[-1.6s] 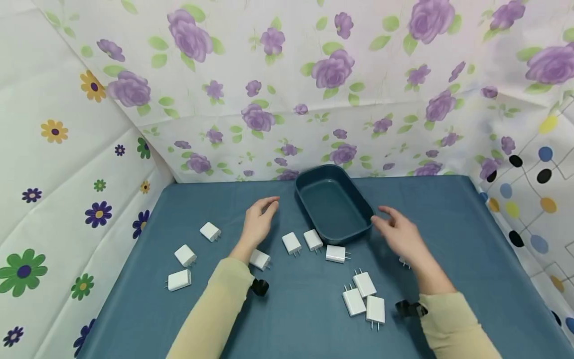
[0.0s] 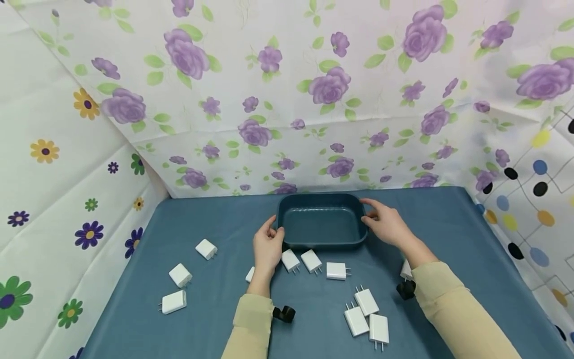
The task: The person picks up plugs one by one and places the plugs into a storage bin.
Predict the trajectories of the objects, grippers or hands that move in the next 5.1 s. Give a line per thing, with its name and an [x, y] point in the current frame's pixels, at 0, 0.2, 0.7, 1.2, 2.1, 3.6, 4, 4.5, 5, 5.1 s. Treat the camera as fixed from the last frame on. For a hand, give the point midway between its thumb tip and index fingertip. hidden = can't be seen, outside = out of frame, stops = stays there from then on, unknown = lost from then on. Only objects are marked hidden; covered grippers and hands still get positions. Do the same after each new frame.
white charger plug: [407, 270] [407, 270] [407, 270] [411, 273] [410, 264] [301, 220] [297, 217] [293, 218] stops
right hand: [357, 208] [366, 214] [401, 248] [400, 256] [403, 252] [297, 212] [292, 212] [289, 215] stops

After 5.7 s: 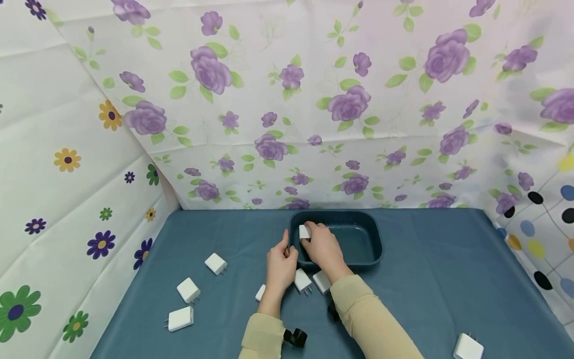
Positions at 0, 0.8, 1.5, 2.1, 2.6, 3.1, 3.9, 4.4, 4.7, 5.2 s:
white charger plug: [468, 348] [468, 348] [468, 348] [468, 348] [468, 348] [468, 348] [468, 348] [468, 348] [465, 347] [437, 321]
right hand: [300, 230] [300, 228] [300, 227] [302, 224] [304, 218] [331, 227] [424, 289] [452, 342] [451, 344] [424, 320]

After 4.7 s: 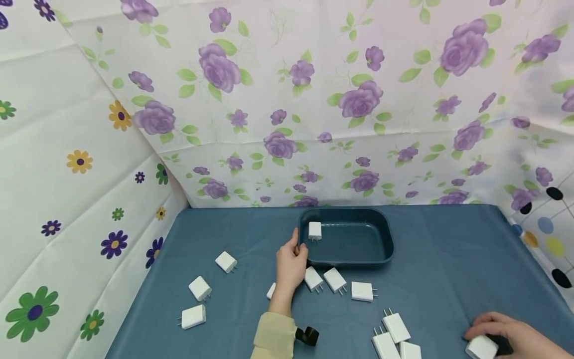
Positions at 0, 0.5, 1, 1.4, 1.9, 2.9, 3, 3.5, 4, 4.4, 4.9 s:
white charger plug: [482, 348] [452, 321] [363, 251] [338, 232] [331, 232] [329, 230] stops
right hand: [465, 344] [437, 319] [355, 243] [330, 226] [324, 229] [324, 229] [323, 229] [321, 228] stops

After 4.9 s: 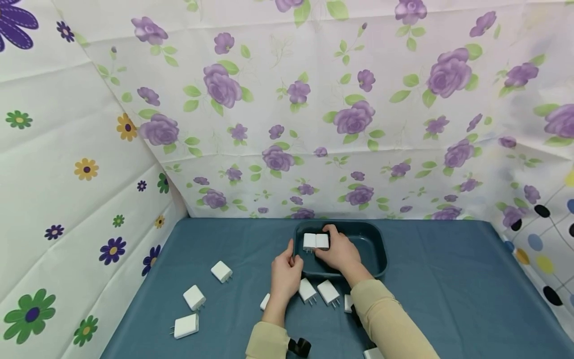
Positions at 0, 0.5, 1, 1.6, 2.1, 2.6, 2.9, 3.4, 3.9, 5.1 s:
right hand: [315, 237] [317, 237] [322, 231] [360, 249] [360, 279] [343, 310] [340, 315] [344, 309] [344, 306] [346, 304]

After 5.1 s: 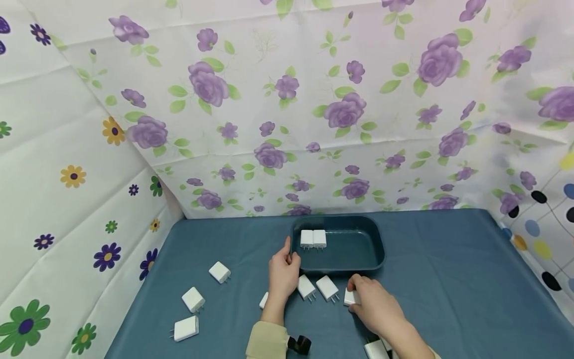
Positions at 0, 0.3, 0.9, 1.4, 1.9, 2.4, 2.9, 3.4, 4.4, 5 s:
white charger plug: [351, 297] [351, 297] [352, 296] [351, 297] [352, 296] [352, 296] [343, 272] [341, 238] [336, 237] [334, 237]
right hand: [344, 299] [344, 298] [344, 296] [344, 296] [344, 296] [344, 295] [334, 261] [333, 231] stops

